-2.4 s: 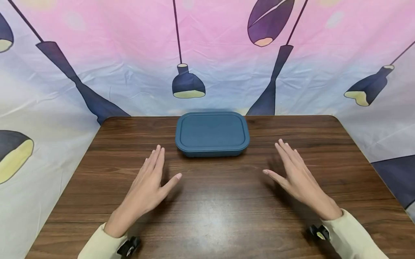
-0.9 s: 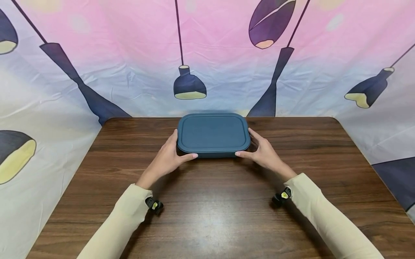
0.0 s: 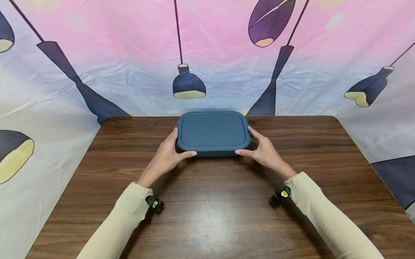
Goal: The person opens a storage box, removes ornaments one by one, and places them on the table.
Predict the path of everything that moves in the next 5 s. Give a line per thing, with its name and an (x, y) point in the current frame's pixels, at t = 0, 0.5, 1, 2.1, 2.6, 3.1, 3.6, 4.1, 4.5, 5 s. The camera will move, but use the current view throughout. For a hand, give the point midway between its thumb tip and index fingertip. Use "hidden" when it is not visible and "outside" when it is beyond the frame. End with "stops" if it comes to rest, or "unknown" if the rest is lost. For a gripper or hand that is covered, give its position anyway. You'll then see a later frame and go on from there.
blue box lid: (213, 131) (213, 132) (214, 142) (217, 175) (219, 187) stops
left hand: (180, 139) (179, 141) (176, 153) (175, 189) (177, 201) (179, 202) (180, 204) (181, 203) (174, 168) (170, 139)
right hand: (237, 138) (239, 141) (244, 151) (252, 185) (252, 198) (249, 199) (247, 199) (247, 200) (250, 181) (243, 146)

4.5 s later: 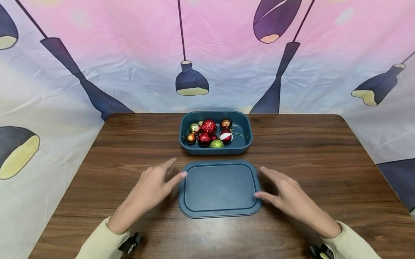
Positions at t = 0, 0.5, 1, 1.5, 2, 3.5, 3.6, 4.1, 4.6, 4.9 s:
red and white striped ornament: (226, 137) (226, 137) (226, 137) (226, 137) (225, 137) (251, 121) (255, 122) (266, 128) (269, 136) (270, 137)
left hand: (176, 166) (172, 137) (176, 134) stops
right hand: (253, 181) (246, 145) (230, 132) (223, 135) (218, 136) (245, 121) (249, 121) (261, 127) (265, 134) (266, 135)

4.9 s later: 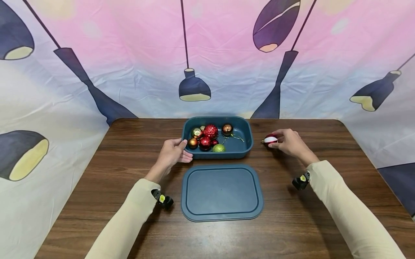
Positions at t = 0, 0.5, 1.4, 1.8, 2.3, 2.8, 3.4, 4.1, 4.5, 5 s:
green glitter ornament: (219, 148) (219, 148) (219, 148) (219, 148) (219, 148) (219, 148) (220, 148) (230, 136) (244, 131) (264, 129)
right hand: (266, 140) (268, 138) (249, 124) (234, 128) (222, 140) (215, 148) (215, 148) (226, 135) (240, 128) (261, 128)

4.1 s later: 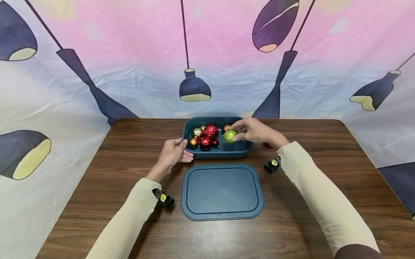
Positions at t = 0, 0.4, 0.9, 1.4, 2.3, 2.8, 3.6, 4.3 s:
green glitter ornament: (230, 136) (243, 130) (263, 129) (279, 132) (286, 145) stops
right hand: (226, 135) (240, 128) (261, 128) (277, 131) (284, 142) (283, 144) (282, 133) (251, 124)

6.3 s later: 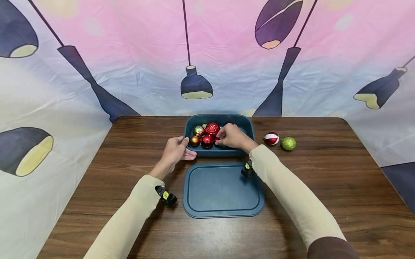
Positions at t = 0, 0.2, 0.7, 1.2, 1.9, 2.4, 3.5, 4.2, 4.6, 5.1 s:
small dark red ornament: (217, 142) (219, 140) (226, 133) (239, 126) (267, 124) (288, 127) (300, 145) stops
right hand: (212, 141) (212, 140) (219, 133) (233, 126) (262, 124) (284, 129) (296, 144) (297, 138) (286, 128) (264, 123)

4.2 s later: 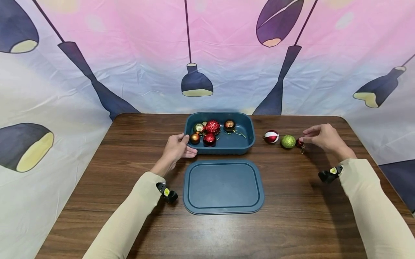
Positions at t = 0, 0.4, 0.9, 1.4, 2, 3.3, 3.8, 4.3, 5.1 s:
shiny copper ornament: (230, 126) (230, 126) (230, 126) (230, 126) (230, 126) (226, 128) (228, 125) (241, 124) (267, 134)
right hand: (297, 136) (286, 127) (264, 121) (243, 122) (230, 125) (220, 127) (222, 126) (236, 125) (263, 134)

